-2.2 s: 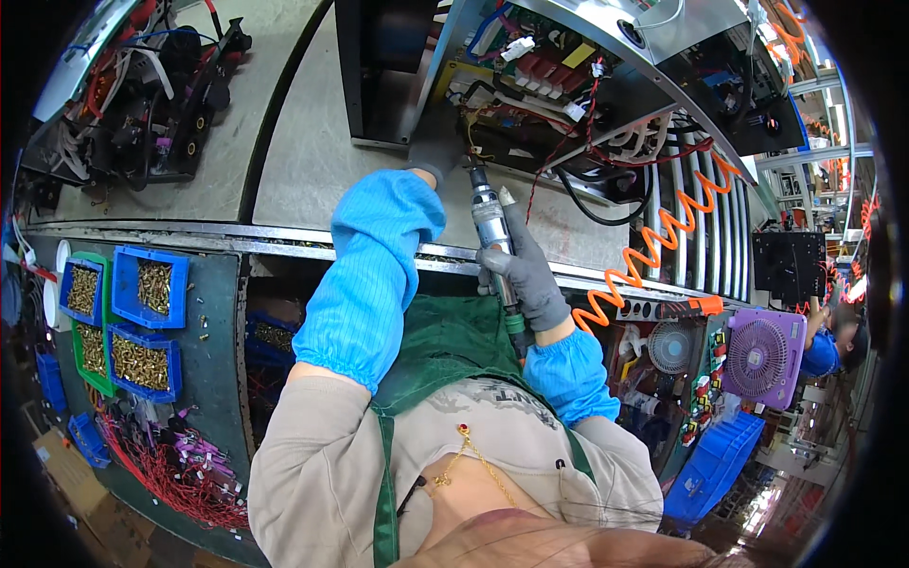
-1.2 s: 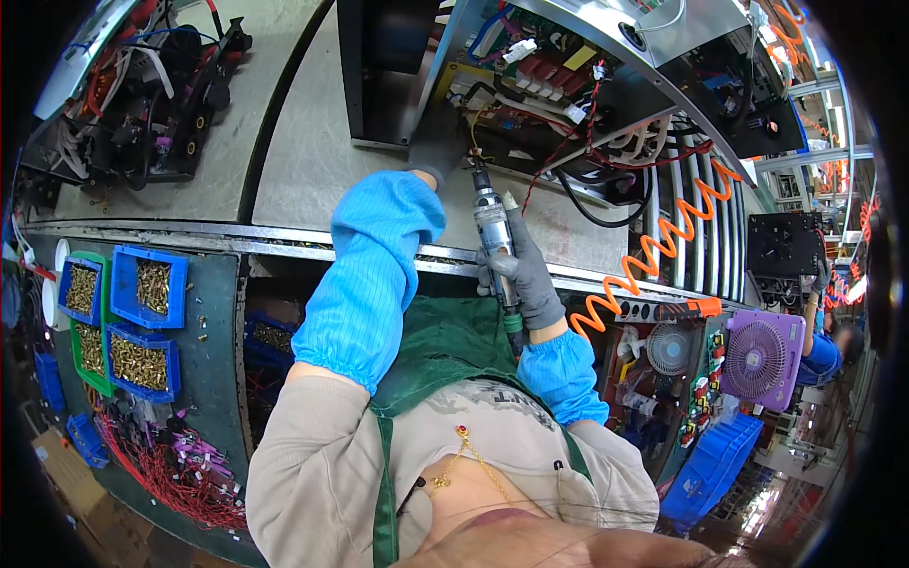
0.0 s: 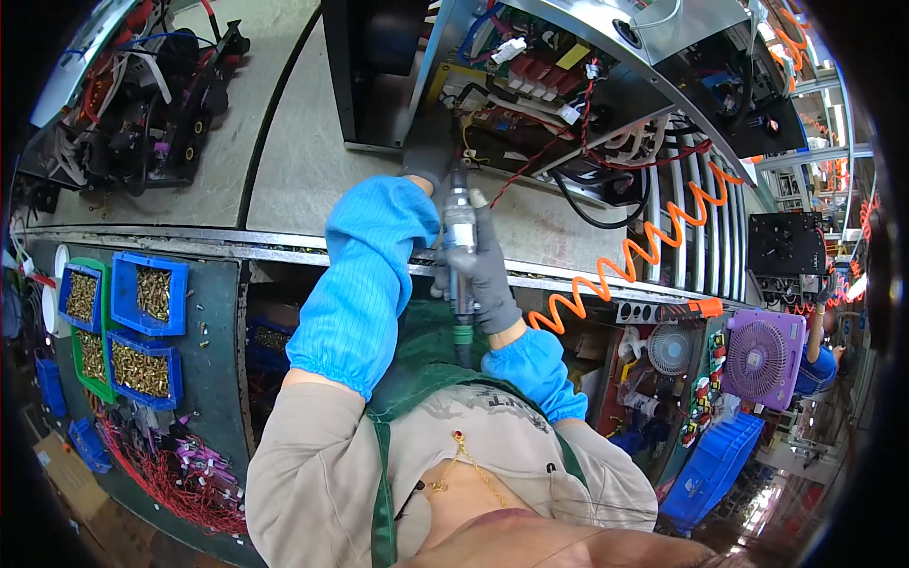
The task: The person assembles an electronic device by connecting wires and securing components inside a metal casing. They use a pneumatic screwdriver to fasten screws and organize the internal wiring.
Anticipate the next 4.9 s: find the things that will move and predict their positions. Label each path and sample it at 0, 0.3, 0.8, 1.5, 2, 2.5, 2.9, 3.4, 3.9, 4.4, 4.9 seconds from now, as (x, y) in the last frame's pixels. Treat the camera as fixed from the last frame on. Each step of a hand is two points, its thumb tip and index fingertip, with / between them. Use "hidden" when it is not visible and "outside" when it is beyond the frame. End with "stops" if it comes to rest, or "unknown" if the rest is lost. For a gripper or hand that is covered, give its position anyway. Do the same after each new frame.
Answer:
pneumatic screwdriver with orange coiled hose: (460, 244) (458, 243) (463, 248) (463, 245) (466, 247) (489, 284) (493, 300) (549, 295) (679, 349) (633, 347) (522, 281)
left hand: (454, 132)/(453, 125) (453, 129)/(450, 120) (468, 109)/(436, 94) (462, 110)/(437, 95) (464, 109)/(440, 97) (461, 195)/(471, 203) (432, 201)/(455, 209) (468, 125)/(463, 126) (481, 129)/(476, 117) (460, 144)/(462, 137) (439, 168)/(438, 159)
right hand: (450, 257)/(474, 196) (449, 255)/(476, 196) (449, 252)/(474, 193) (450, 248)/(474, 193) (455, 245)/(480, 189) (482, 291)/(487, 247) (510, 316)/(535, 253) (541, 331)/(523, 284) (662, 358)/(678, 319) (614, 359)/(615, 329) (510, 296)/(524, 252)

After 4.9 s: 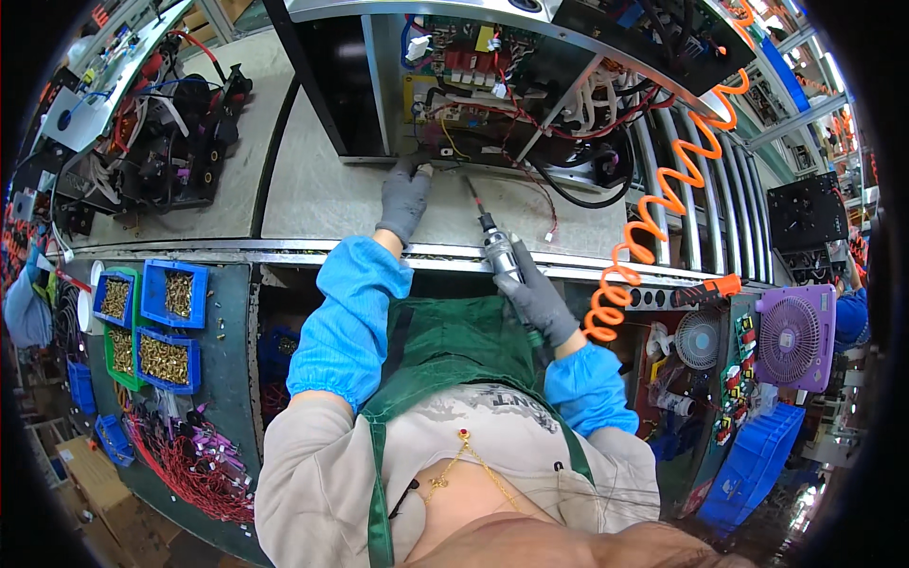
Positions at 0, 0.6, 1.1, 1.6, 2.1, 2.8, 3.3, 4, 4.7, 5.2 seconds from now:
pneumatic screwdriver with orange coiled hose: (503, 263) (491, 215) (490, 215) (508, 227) stops
thick black looped cable: (589, 204) (589, 204) (589, 204) (589, 204) (610, 195) (594, 207) (595, 202) stops
left hand: (424, 171)/(424, 164) (436, 141)/(438, 131) (444, 132)/(441, 124) (441, 154)/(439, 150) (499, 189)/(492, 169) (509, 190)/(506, 172) (499, 188)/(498, 171) (457, 137)/(447, 131) (481, 155)/(476, 146) (489, 155)/(468, 148)
right hand: (498, 282)/(514, 241) (482, 214)/(489, 191) (490, 197)/(498, 173) (515, 178)/(518, 167) (541, 193)/(547, 178) (521, 187)/(531, 181) (525, 183)/(532, 175) (532, 187)/(533, 175) (522, 178)/(531, 171) (522, 179)/(530, 167)

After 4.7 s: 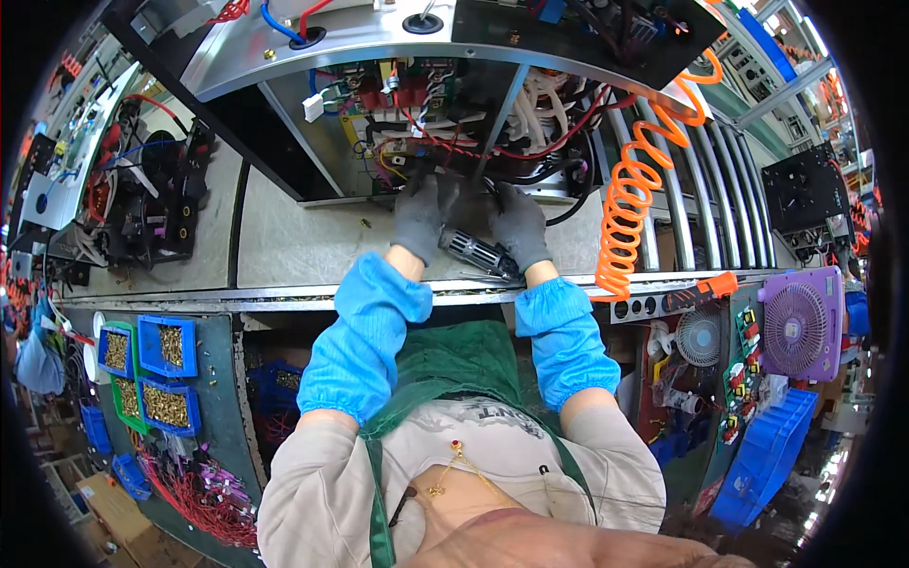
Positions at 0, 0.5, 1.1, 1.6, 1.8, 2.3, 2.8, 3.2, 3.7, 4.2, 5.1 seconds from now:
left hand: (440, 182)/(434, 172) (451, 178)/(431, 173) (460, 201)/(447, 189) (462, 187)/(469, 188) (465, 198)/(468, 195) (463, 211)/(468, 204) (453, 193)/(447, 186) (416, 176)/(414, 170) (422, 162)/(431, 161) (436, 164)/(434, 164) (435, 161)/(436, 164)
right hand: (487, 199)/(497, 190) (488, 199)/(497, 185) (495, 225)/(502, 220) (507, 190)/(511, 189) (492, 191)/(491, 188) stops

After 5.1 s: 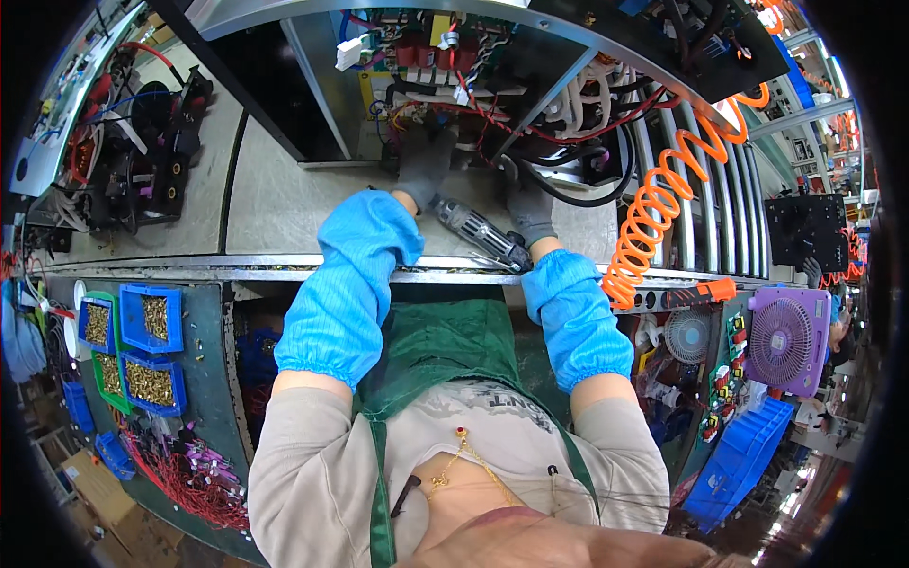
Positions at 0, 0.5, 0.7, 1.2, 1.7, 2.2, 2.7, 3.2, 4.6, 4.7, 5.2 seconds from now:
thin yellow wire: (399, 115) (399, 112) (399, 112) (402, 112) (405, 111) (408, 108) (406, 134) (406, 134) (409, 119) (407, 119) (406, 127)
left hand: (454, 131)/(452, 134) (442, 126)/(429, 124) (441, 129)/(444, 128) (436, 138)/(430, 126) (435, 130)/(426, 120) (433, 123)/(423, 117) (381, 152)/(386, 143) (320, 199)/(323, 188) (418, 160)/(422, 141) (417, 156)/(422, 138) (409, 156)/(419, 143)
right hand: (508, 168)/(510, 161) (509, 171)/(514, 162) (510, 170)/(513, 161) (495, 197)/(498, 187) (440, 155)/(449, 130) (446, 146)/(455, 136) (447, 155)/(448, 129) (389, 195)/(387, 181) (443, 149)/(447, 128) (448, 155)/(449, 133) (440, 151)/(445, 131)

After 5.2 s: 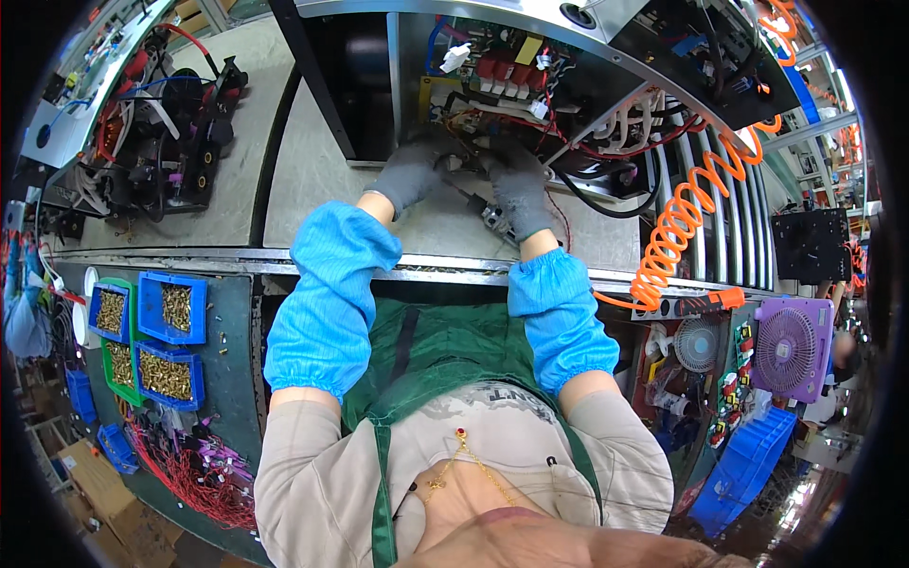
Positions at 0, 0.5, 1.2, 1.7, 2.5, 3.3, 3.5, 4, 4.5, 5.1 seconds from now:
left hand: (450, 161)/(459, 149) (459, 159)/(455, 146) (452, 148)/(452, 145) (441, 140)/(441, 135) (442, 145)/(442, 138) (451, 140)/(451, 131) (451, 139)/(451, 130) (449, 158)/(456, 139) (449, 145)/(451, 138) (450, 145)/(452, 137)
right hand: (481, 158)/(486, 139) (473, 162)/(481, 138) (465, 180)/(475, 166) (473, 185)/(473, 160) (479, 170)/(483, 148) (488, 169)/(488, 153) (490, 169)/(491, 155) (479, 173)/(486, 155) (480, 163)/(492, 150) (475, 153)/(480, 144)

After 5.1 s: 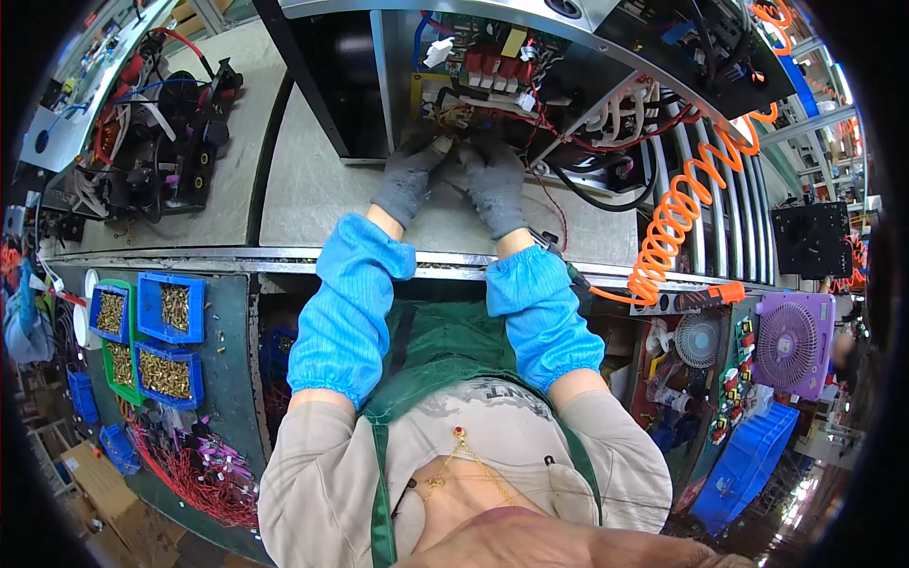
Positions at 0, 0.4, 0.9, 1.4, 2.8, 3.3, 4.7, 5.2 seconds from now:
pneumatic screwdriver with orange coiled hose: (531, 236) (531, 236) (531, 236) (531, 236) hidden hidden (510, 244) (498, 253)
left hand: (443, 142)/(445, 134) (451, 142)/(447, 137) (457, 141)/(444, 132) (458, 134)/(448, 121) (445, 134)/(438, 130) (457, 136)/(444, 130) (458, 136)/(454, 127) (458, 135)/(463, 126)
right hand: (467, 150)/(473, 140) (476, 149)/(482, 136) (479, 149)/(485, 133) (480, 146)/(485, 132) (470, 167)/(470, 141) (468, 170)/(475, 158) (520, 269)/(531, 249) (499, 272)/(512, 214)

